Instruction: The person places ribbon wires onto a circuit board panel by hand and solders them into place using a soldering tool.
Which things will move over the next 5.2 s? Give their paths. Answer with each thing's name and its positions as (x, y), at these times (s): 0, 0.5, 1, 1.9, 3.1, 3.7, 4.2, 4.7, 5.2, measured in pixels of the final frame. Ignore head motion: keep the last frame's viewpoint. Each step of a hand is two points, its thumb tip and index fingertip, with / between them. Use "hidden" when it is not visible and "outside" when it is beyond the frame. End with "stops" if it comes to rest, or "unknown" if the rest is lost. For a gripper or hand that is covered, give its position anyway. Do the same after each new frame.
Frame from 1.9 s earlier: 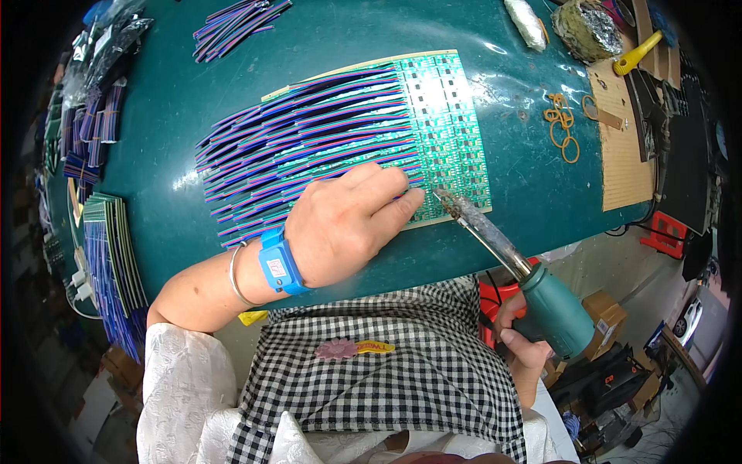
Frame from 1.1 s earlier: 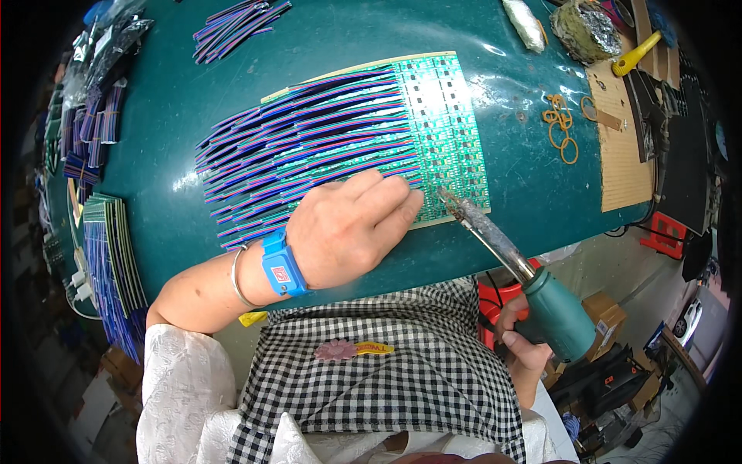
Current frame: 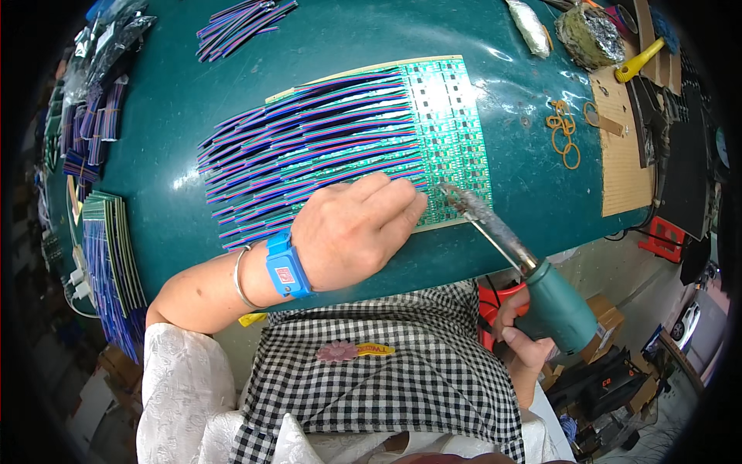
green soldering gun: (550, 292) (573, 289) (563, 289) (553, 286) (548, 290) (548, 286) (548, 285) (588, 279) (690, 230)
right hand: (502, 336)/(515, 284) (524, 335)/(533, 286) (513, 337)/(521, 288) (507, 336)/(513, 289) (509, 335)/(514, 288) (511, 335)/(515, 288) (509, 337)/(515, 289) (538, 328)/(546, 275) (660, 248)/(666, 196)

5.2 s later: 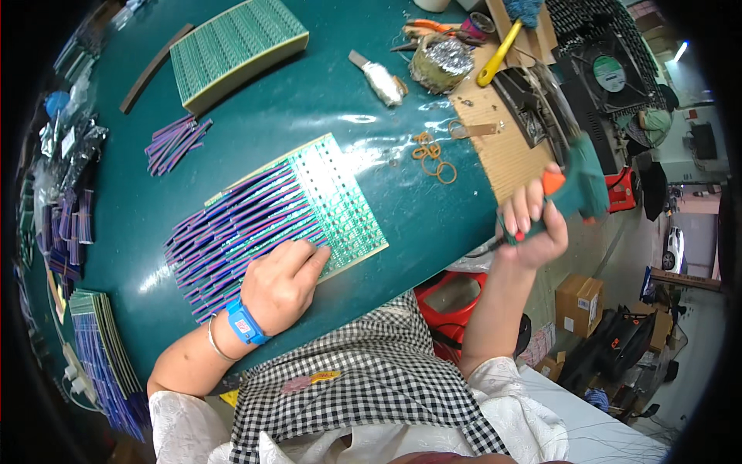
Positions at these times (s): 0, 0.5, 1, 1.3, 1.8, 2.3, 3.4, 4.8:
green soldering gun: (583, 172) (620, 137) (528, 193) (503, 217) (507, 242) (478, 300) (483, 288) (476, 296)
multicolored ribbon wire: (321, 242) (321, 244) (309, 252) stops
multicolored ribbon wire: hidden hidden hidden hidden (268, 182) (319, 258) (329, 246) (331, 251)
left hand: (310, 267)/(326, 250) (311, 266)/(327, 249) (211, 226)/(217, 216) (204, 142)/(194, 138) (251, 192)/(265, 177) (311, 274)/(327, 259) (314, 269)/(332, 252) (315, 282)/(333, 254)
right hand: (557, 204)/(548, 159) (581, 190)/(573, 136) (499, 252)/(490, 201) (470, 281)/(465, 225) (485, 300)/(466, 251) (473, 349)/(447, 302) (467, 342)/(452, 294) (452, 342)/(446, 298)

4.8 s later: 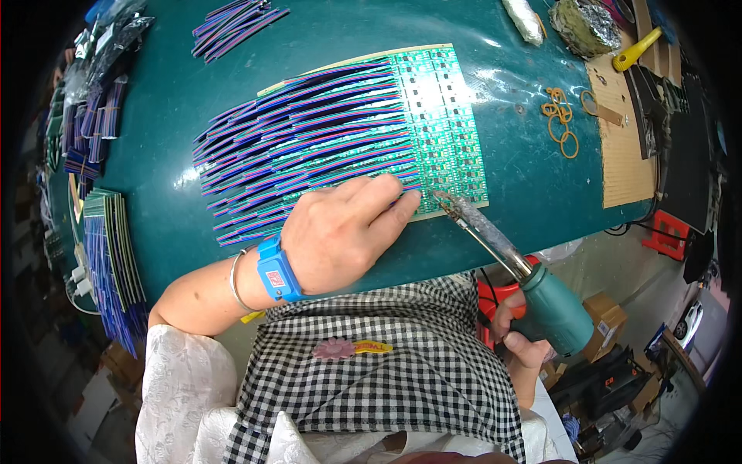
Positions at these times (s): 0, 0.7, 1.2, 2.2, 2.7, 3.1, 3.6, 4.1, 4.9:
green soldering gun: (547, 297) (550, 297) (545, 298) (548, 299) (553, 299) (566, 295) (581, 279) (575, 273) (566, 293)
pile of loose ribbon wires: (234, 26) (234, 26) (234, 26) (234, 26) (234, 26) (234, 26) (234, 26) (249, 38) (243, 39)
left hand: (378, 223)/(413, 196) (382, 224)/(413, 198) (383, 225)/(415, 199) (383, 228)/(414, 201) (382, 230)/(412, 202) (384, 231)/(412, 202) (246, 136)/(251, 122) (262, 66)/(276, 23) (353, 108)/(373, 80)
right hand: (506, 338)/(515, 285) (508, 336)/(516, 286) (495, 337)/(504, 295) (506, 338)/(512, 291) (507, 338)/(514, 291) (521, 342)/(526, 288) (536, 325)/(547, 271) (531, 320)/(539, 267) (523, 340)/(532, 282)

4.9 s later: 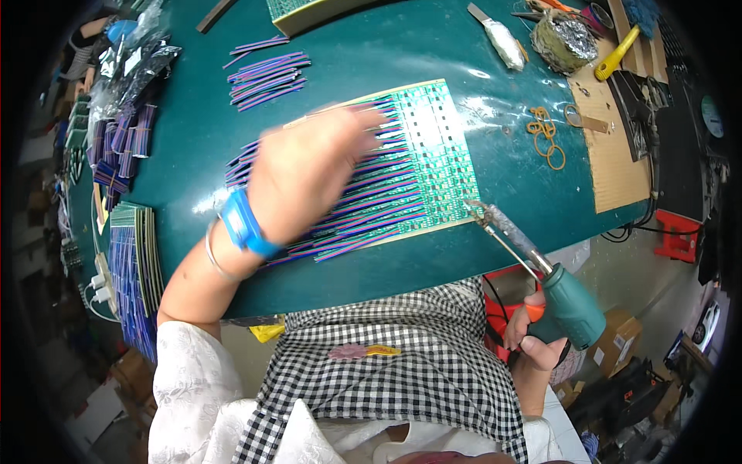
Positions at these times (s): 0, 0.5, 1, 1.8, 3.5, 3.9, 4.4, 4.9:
green soldering gun: (566, 295) (551, 308) (545, 311) (535, 313) (543, 314) (543, 316) (541, 317) (536, 319)
multicolored ribbon wire: (380, 128) (411, 214) (418, 218) (419, 219) stops
left hand: (364, 140)/(379, 117) (398, 235)/(424, 215) (400, 239)/(424, 225) (394, 247)/(417, 228) (397, 249)/(417, 229) stops
right hand: (528, 343)/(533, 288) (513, 352)/(517, 301) (507, 351)/(511, 306) (495, 341)/(503, 331) (502, 341)/(509, 334) (501, 343)/(510, 325) (499, 343)/(509, 334) (499, 342)/(510, 335)

